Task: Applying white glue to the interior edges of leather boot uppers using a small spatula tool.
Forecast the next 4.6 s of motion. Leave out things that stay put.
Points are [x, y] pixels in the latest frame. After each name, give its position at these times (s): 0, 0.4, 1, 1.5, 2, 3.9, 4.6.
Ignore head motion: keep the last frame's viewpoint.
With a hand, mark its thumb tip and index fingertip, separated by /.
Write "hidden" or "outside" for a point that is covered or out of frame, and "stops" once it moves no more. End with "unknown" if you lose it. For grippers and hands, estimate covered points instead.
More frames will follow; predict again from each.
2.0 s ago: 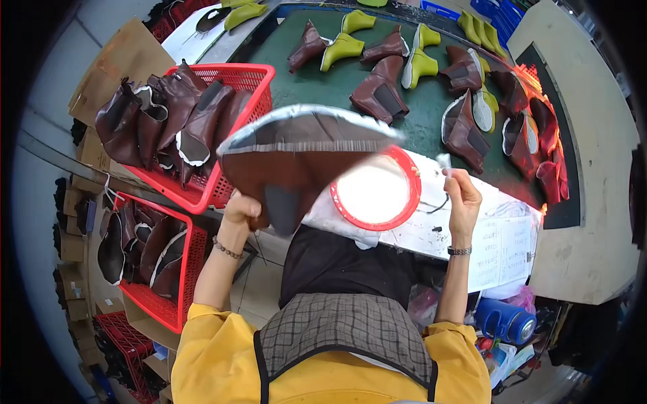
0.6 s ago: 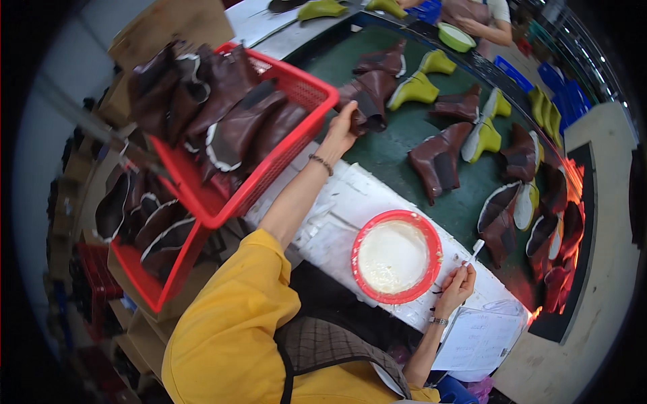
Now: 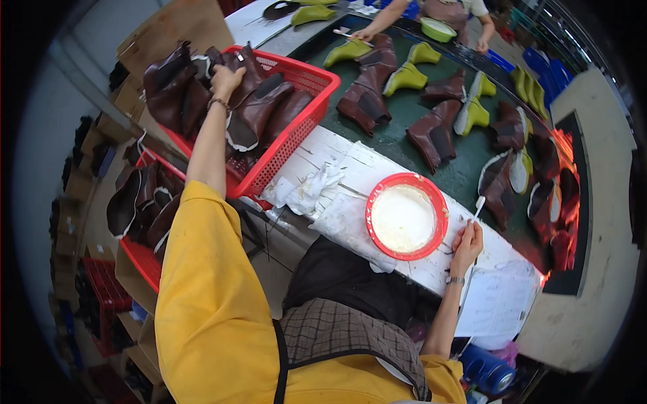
brown leather boot upper: [239, 77] [290, 48] [324, 181] [334, 184] [328, 166] [370, 198] [394, 156]
small white and purple glue brush: [476, 214] [463, 223] [438, 228] [447, 231] [448, 231] [439, 192] [408, 243]
left hand: [244, 68]/[214, 69] [257, 54]/[242, 38] [283, 188]/[295, 173] [293, 152]/[288, 172] [332, 157]/[328, 137] [330, 255]/[331, 186] [364, 195]/[368, 169]
right hand: [471, 224]/[467, 221] [465, 230]/[469, 223] [447, 235]/[450, 232] [452, 239]/[456, 237] [453, 241]/[457, 237] [444, 205]/[449, 199] [418, 250]/[424, 241]

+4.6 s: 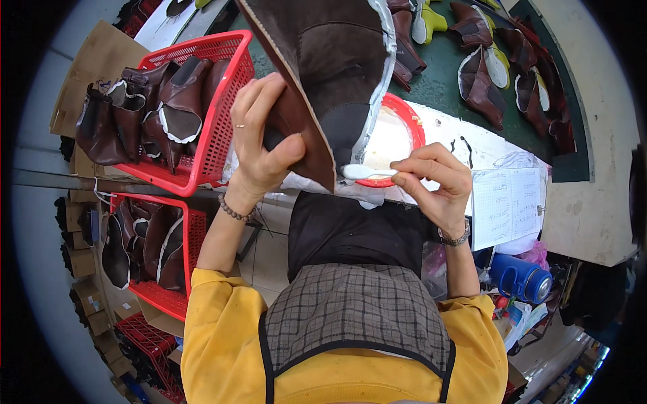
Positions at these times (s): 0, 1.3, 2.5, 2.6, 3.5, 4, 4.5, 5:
brown leather boot upper: [323, 81] [330, 196] [294, 125] [262, 95] [217, 7] [235, 20] [251, 0] [242, 6]
small white and purple glue brush: [382, 173] [372, 114] [430, 121] [438, 125] [427, 155] [431, 154] [432, 164] [443, 142]
left hand: [305, 139]/[292, 108] [278, 186]/[286, 146] [260, 179]/[254, 122] [239, 132]/[257, 95] [211, 19]/[203, 5] [225, 35]/[229, 15] [240, 23]/[250, 4] [162, 21]/[158, 27]
right hand: [397, 176]/[400, 164] [393, 113]/[391, 101] [433, 133]/[433, 128] [445, 132]/[442, 134] [439, 144]/[430, 155] [443, 144]/[432, 156] [441, 150]/[433, 164] [448, 136]/[447, 133]

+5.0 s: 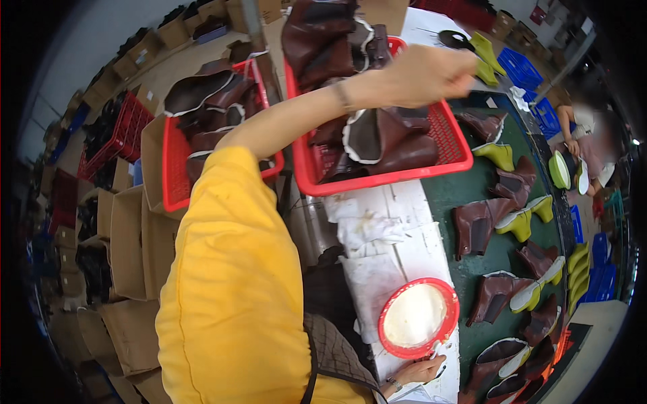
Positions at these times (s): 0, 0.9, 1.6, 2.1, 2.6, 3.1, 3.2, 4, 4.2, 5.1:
brown leather boot upper: [197, 91] [156, 134] [342, 227] [342, 227] [382, 239] [359, 285] [367, 283] [393, 238] [397, 229] [435, 258]
small white and purple glue brush: [435, 353] [442, 332] [426, 343] [433, 333] [429, 344] [434, 329] [427, 330] [432, 340] [431, 341] [422, 334]
left hand: [459, 80]/[449, 75] [112, 82]/[116, 62] [414, 237]/[447, 186] [435, 227]/[468, 214] [394, 233]/[419, 206] [388, 288]/[414, 267] [396, 273]/[421, 251] [342, 261]/[404, 218] [346, 247]/[403, 216] [382, 280]/[416, 241]
right hand: [441, 356]/[444, 352] [440, 347]/[446, 342] [425, 352]/[435, 347] [430, 343]/[442, 341] [426, 355]/[432, 354] [431, 339]/[442, 337] [424, 341]/[435, 338] [428, 349]/[431, 349] [429, 349]/[432, 350] [418, 346]/[431, 345]

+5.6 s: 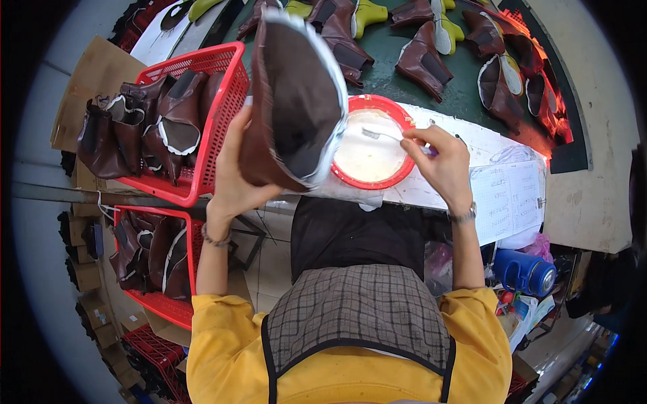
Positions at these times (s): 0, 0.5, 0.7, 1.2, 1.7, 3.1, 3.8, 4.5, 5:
brown leather boot upper: [295, 106] [284, 165] [292, 173] [341, 203] [312, 197] [236, 8] [259, 59] [267, 59] [267, 59]
small white and purple glue brush: [392, 138] [378, 119] [385, 128] [351, 125] [381, 123] [417, 144] [416, 146] [425, 139] [425, 139]
left hand: [284, 173]/[244, 109] [237, 212]/[249, 172] [240, 202]/[256, 164] [274, 200]/[292, 162] [251, 186]/[286, 154] [240, 27]/[239, 27] [257, 76]/[255, 76] [234, 135]/[248, 142] [236, 186]/[246, 192]
right hand: [406, 146]/[408, 143] [396, 131]/[395, 119] [404, 133]/[403, 124] [376, 123]/[369, 110] [395, 125]/[392, 113] [426, 140]/[426, 147] [425, 142]/[426, 150] [447, 141]/[442, 135] [436, 214]/[435, 226]

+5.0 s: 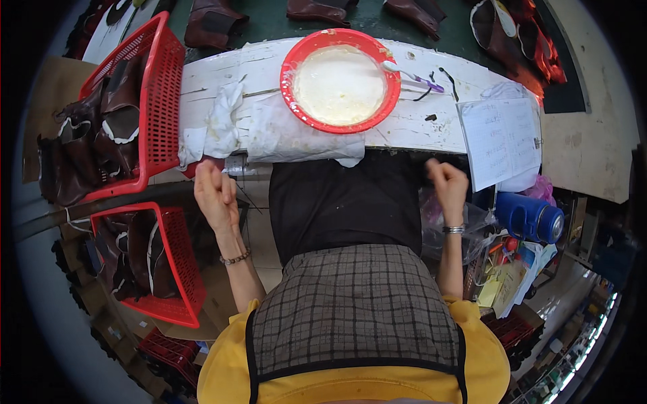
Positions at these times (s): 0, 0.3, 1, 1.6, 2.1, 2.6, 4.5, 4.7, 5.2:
left hand: [199, 165]/[212, 169] [244, 156]/[248, 157] [209, 99]/[220, 90] [195, 38]/[195, 34] [210, 72]/[216, 59] [209, 76]/[214, 63] [198, 40]/[206, 37] [196, 35]/[202, 35] [188, 33]/[191, 37]
right hand: [433, 163]/[433, 175] [427, 171]/[432, 166] [382, 154]/[418, 115] [371, 137]/[418, 99] [377, 139]/[411, 106] [446, 94]/[442, 101] [451, 91]/[445, 94] stops

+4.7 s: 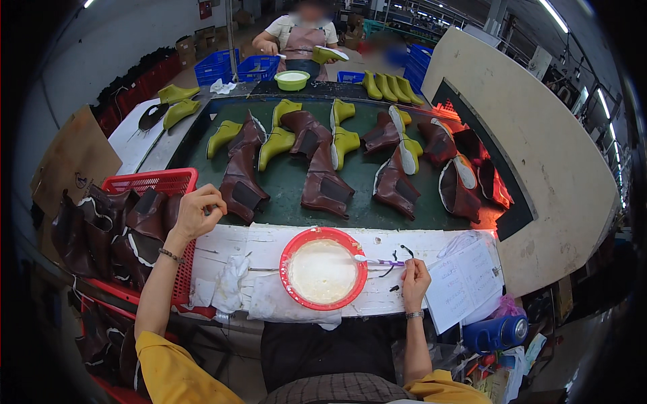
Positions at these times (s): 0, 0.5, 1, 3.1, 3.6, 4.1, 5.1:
left hand: [218, 209]/[222, 211] [212, 204]/[213, 209] [212, 207]/[213, 213] [207, 201]/[211, 193] [208, 194]/[211, 192] [216, 197]/[219, 197] [207, 199]/[210, 199]

